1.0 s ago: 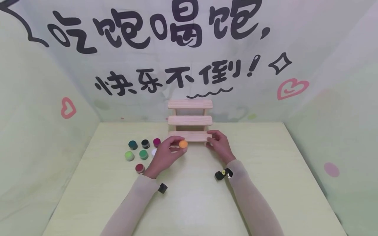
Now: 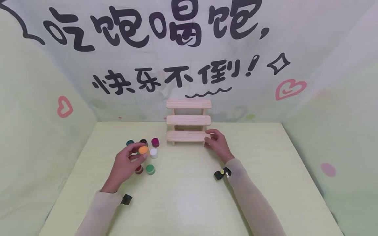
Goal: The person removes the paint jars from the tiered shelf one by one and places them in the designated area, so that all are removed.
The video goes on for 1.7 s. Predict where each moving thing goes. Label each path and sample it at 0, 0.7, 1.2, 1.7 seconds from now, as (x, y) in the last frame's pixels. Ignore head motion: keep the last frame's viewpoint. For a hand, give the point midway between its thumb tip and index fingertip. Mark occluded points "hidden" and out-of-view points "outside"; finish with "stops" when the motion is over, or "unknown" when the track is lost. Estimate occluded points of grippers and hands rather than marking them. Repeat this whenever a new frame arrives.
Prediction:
orange-lidded paint jar: (144, 151) (125, 160) (123, 167) (123, 168)
left hand: (146, 150) (126, 159) (124, 167) (123, 168)

